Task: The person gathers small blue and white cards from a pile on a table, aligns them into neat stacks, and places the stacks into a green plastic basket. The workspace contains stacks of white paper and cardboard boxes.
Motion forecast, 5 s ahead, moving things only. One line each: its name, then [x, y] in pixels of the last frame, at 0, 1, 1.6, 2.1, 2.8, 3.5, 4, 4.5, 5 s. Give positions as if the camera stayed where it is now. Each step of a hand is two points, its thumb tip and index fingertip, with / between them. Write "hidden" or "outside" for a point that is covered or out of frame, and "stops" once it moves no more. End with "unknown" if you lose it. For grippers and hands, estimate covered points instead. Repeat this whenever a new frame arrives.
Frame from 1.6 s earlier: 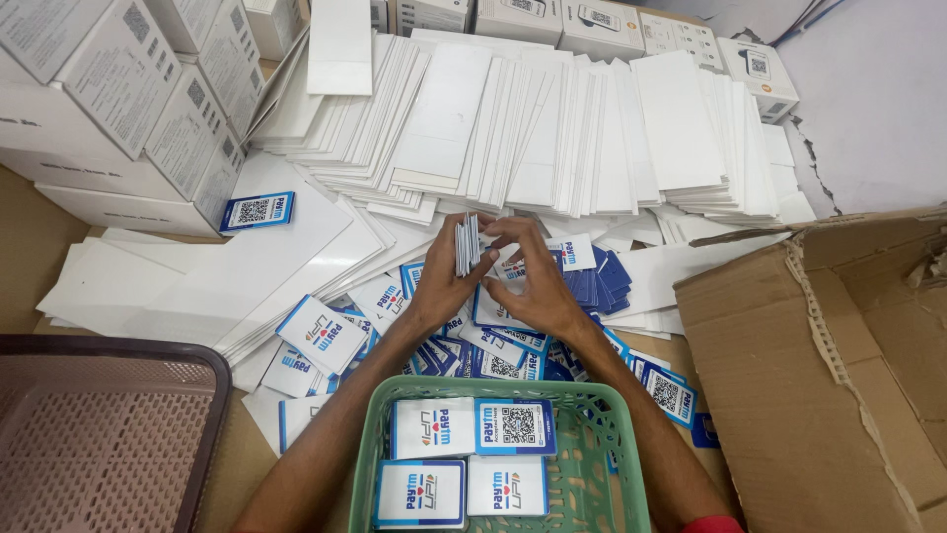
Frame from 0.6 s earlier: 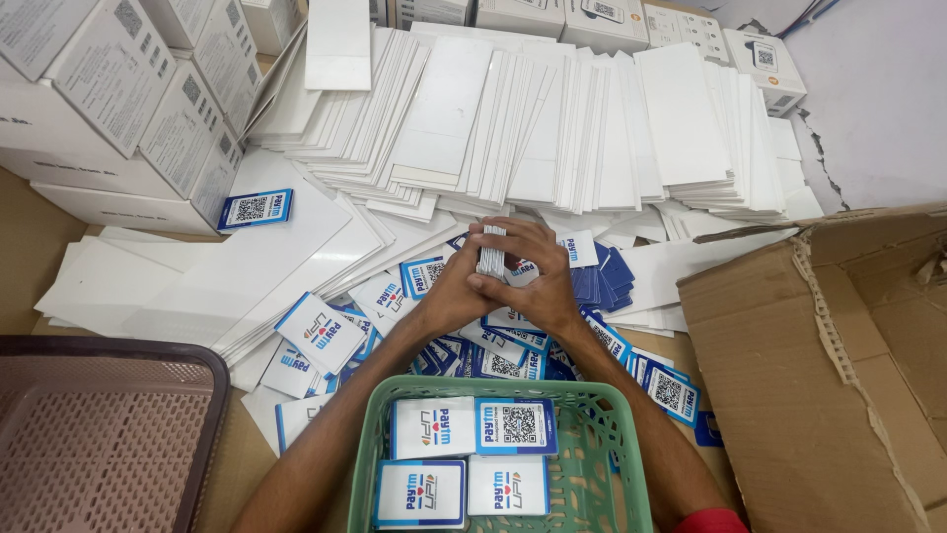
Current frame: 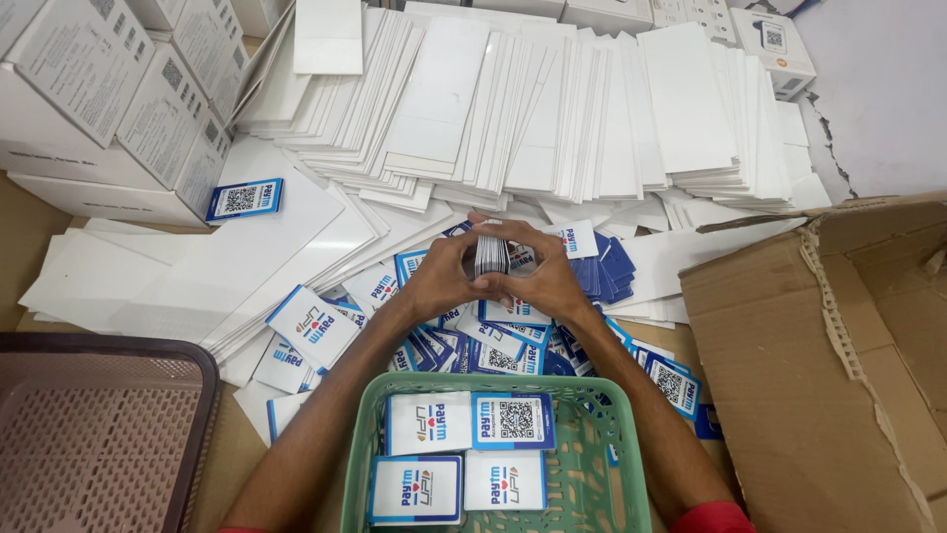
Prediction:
stack of blue and white cards: [490, 255] [488, 259] [486, 256] [489, 254] [499, 258] [508, 365] [505, 358] [505, 369] [525, 401]
left hand: [505, 305]/[498, 250] [512, 305]/[494, 234] [501, 291]/[489, 242] [502, 291]/[499, 254] [517, 314]/[502, 236] [534, 445]/[519, 370] [516, 408]/[502, 357] [516, 441]/[505, 369] [519, 463]/[510, 378]
right hand: [480, 291]/[478, 232] [478, 299]/[475, 230] [476, 291]/[472, 238] [472, 288]/[471, 240] [480, 299]/[478, 237] [490, 423]/[464, 354] [478, 414]/[465, 334] [482, 436]/[465, 355] [505, 465]/[489, 388]

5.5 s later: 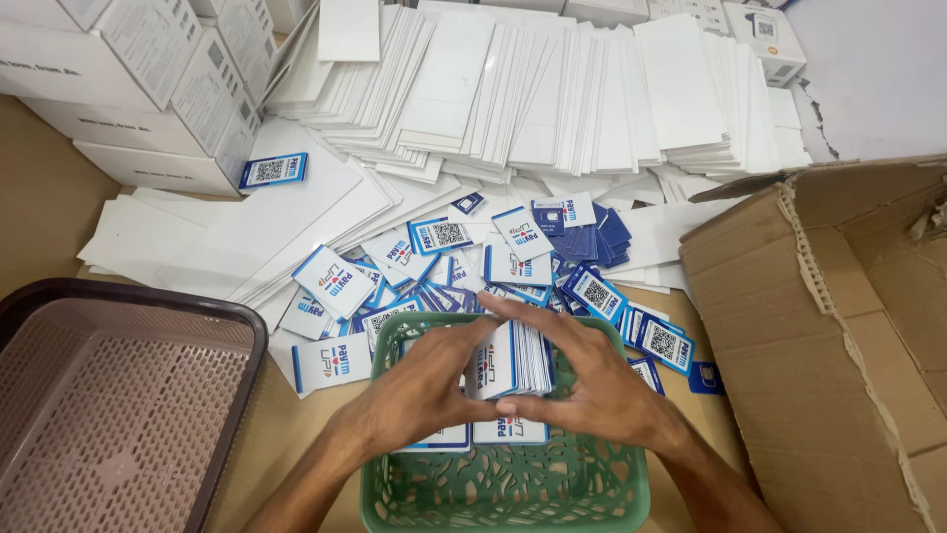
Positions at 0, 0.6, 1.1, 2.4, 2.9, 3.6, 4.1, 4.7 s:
stack of blue and white cards: [512, 360] [524, 378] [518, 389] [503, 350] [503, 348] [499, 344] [499, 345] [517, 425]
left hand: [502, 415]/[491, 317] [520, 429]/[518, 353] [509, 436]/[511, 364] [517, 405]/[506, 341] [515, 404]/[506, 337] [517, 397]/[508, 331] [516, 397]/[506, 333] [495, 461]/[514, 391]
right hand: [504, 413]/[494, 307] [539, 429]/[542, 342] [531, 439]/[536, 351] [542, 471]/[553, 386] [542, 473]/[548, 407] [535, 460]/[548, 407] [533, 457]/[546, 415] [531, 469]/[532, 373]

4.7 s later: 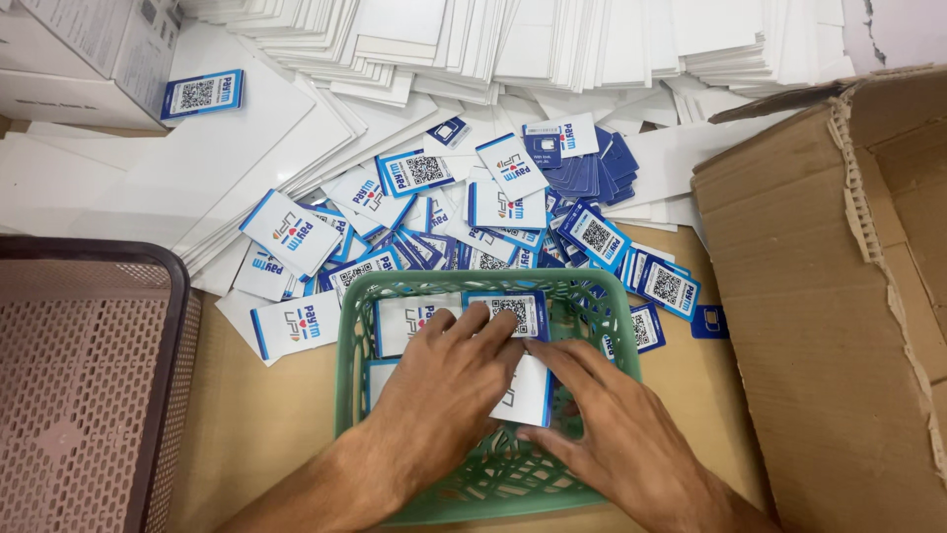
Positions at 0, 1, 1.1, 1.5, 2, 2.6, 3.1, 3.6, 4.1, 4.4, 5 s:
stack of blue and white cards: [511, 389] [499, 377] stops
small stack of Paytm cards: [385, 385] [385, 385] [413, 377] [412, 378] [414, 386] [413, 375] [413, 376] [412, 374] [412, 378] stops
left hand: [486, 426]/[506, 352] [467, 473]/[464, 424] [472, 491]/[457, 448] [480, 479]/[447, 453] [459, 489]/[432, 458] [444, 471]/[423, 439] [436, 470]/[419, 433] [456, 469]/[433, 444] [492, 464]/[449, 452] [498, 477]/[443, 471] [467, 205]/[466, 168]
right hand: [526, 437]/[527, 332] [531, 411]/[537, 359] [529, 416]/[534, 360] [518, 410]/[518, 355] [521, 412]/[517, 351] [525, 419]/[518, 350] [527, 411]/[520, 352] [521, 409]/[516, 349] [522, 405]/[521, 355] [518, 423]/[521, 361] [513, 206]/[527, 186]

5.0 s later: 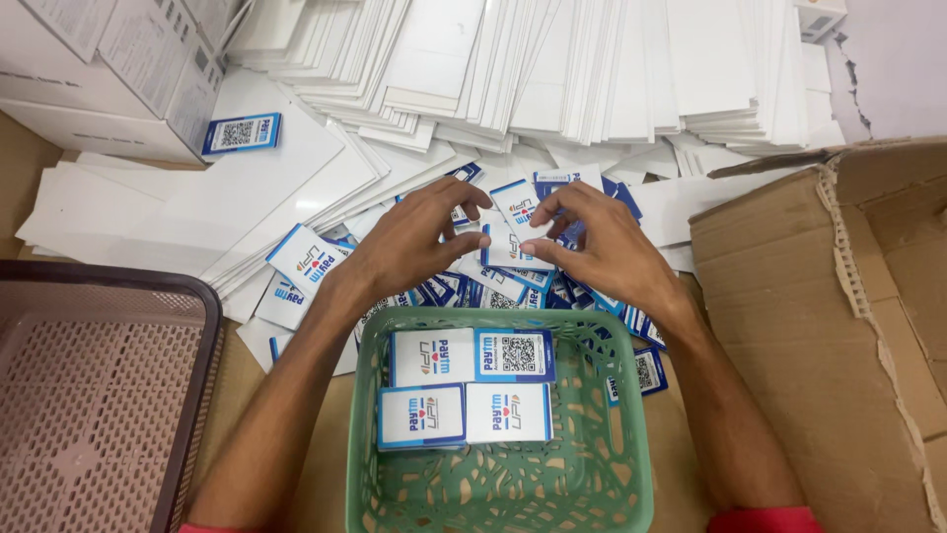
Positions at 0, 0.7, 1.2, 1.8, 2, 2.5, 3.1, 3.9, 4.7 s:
stack of blue and white cards: [513, 237] [515, 225] [518, 223] [512, 229] [509, 230] [510, 230] [488, 208] [485, 159] [484, 160]
left hand: [482, 245]/[482, 210] [501, 261]/[499, 208] [439, 231]/[443, 181] [323, 274]/[337, 218] [343, 293]/[333, 234] [398, 250]/[376, 214] [501, 210]/[452, 157] [489, 179]/[478, 152] [510, 195]/[504, 135]
right hand: [526, 248]/[538, 230] [519, 217]/[531, 215] [507, 275]/[526, 225] [517, 299]/[508, 216] [514, 295]/[508, 216] [518, 289]/[513, 223] [510, 260]/[517, 212] [508, 196]/[513, 166] [492, 207]/[493, 164]

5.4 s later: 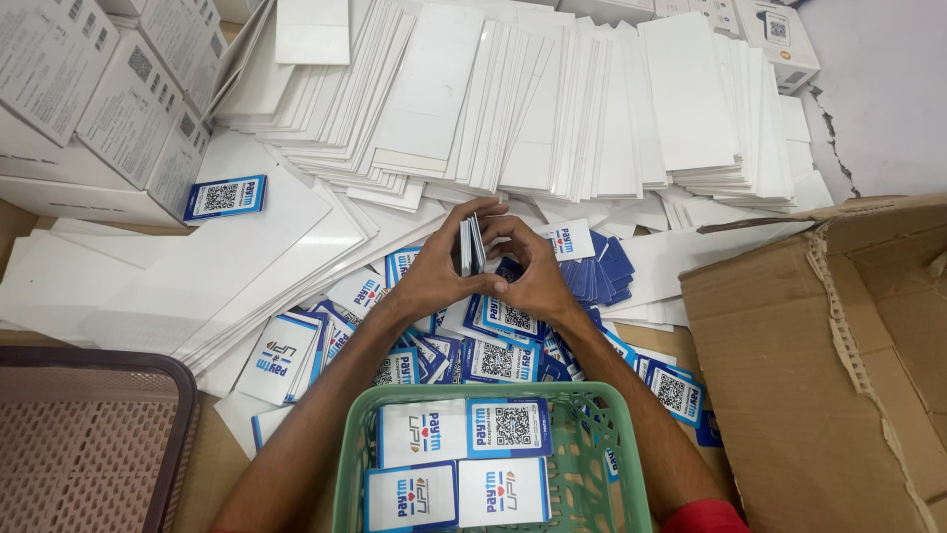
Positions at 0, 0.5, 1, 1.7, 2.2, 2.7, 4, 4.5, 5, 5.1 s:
stack of blue and white cards: [472, 246] [477, 249] [476, 240] [485, 240] [486, 237] [481, 233] [478, 238] [487, 231] [499, 292] [501, 311]
left hand: [507, 298]/[494, 199] [512, 299]/[502, 220] [506, 277]/[504, 210] [502, 258]/[508, 212] [506, 262]/[507, 209] [500, 259]/[498, 207] [496, 274]/[498, 209] [510, 278]/[510, 204] [523, 362]/[514, 256] [517, 373]/[506, 276]
right hand: [483, 286]/[484, 242] [469, 291]/[487, 252] [467, 281]/[488, 247] [469, 278]/[490, 220] [467, 276]/[489, 232] [466, 275]/[483, 237] [472, 280]/[490, 240] [477, 281]/[491, 232] [513, 349]/[521, 260] [513, 363]/[524, 278]

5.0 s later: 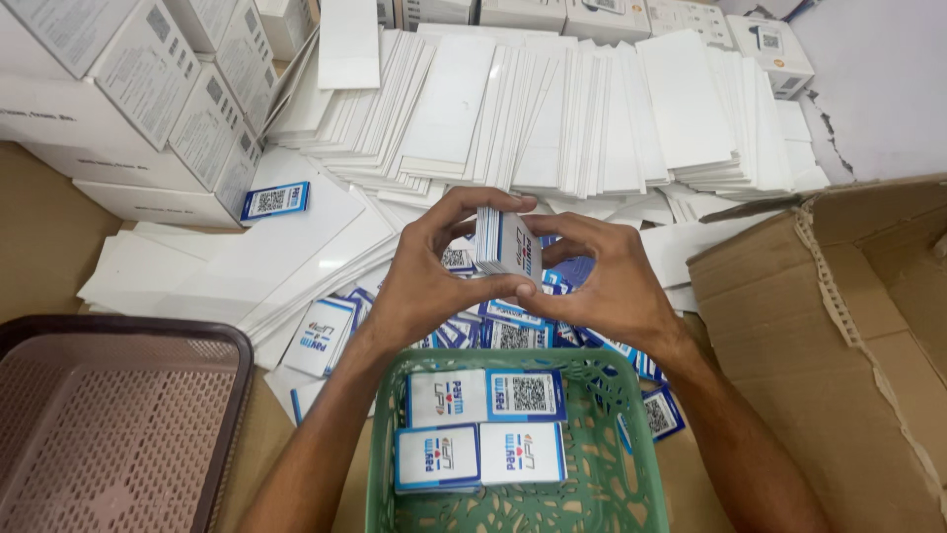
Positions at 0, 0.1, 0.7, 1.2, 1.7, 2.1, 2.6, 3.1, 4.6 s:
stack of blue and white cards: [507, 246] [509, 263] [481, 400] [460, 418] [455, 411] [443, 400] stops
left hand: [528, 299]/[518, 208] [524, 312]/[513, 228] [464, 439]/[466, 358] [434, 449]/[437, 389] [409, 449]/[438, 380] [399, 454]/[427, 381] [396, 467]/[425, 381] [389, 451]/[430, 378] [364, 306]/[361, 288]
right hand: [521, 298]/[528, 225] [521, 310]/[530, 242] [504, 439]/[487, 357] [476, 455]/[472, 381] [474, 444]/[463, 373] [477, 438]/[467, 402] [473, 438]/[466, 405] [473, 434]/[468, 408] [513, 353]/[528, 333]

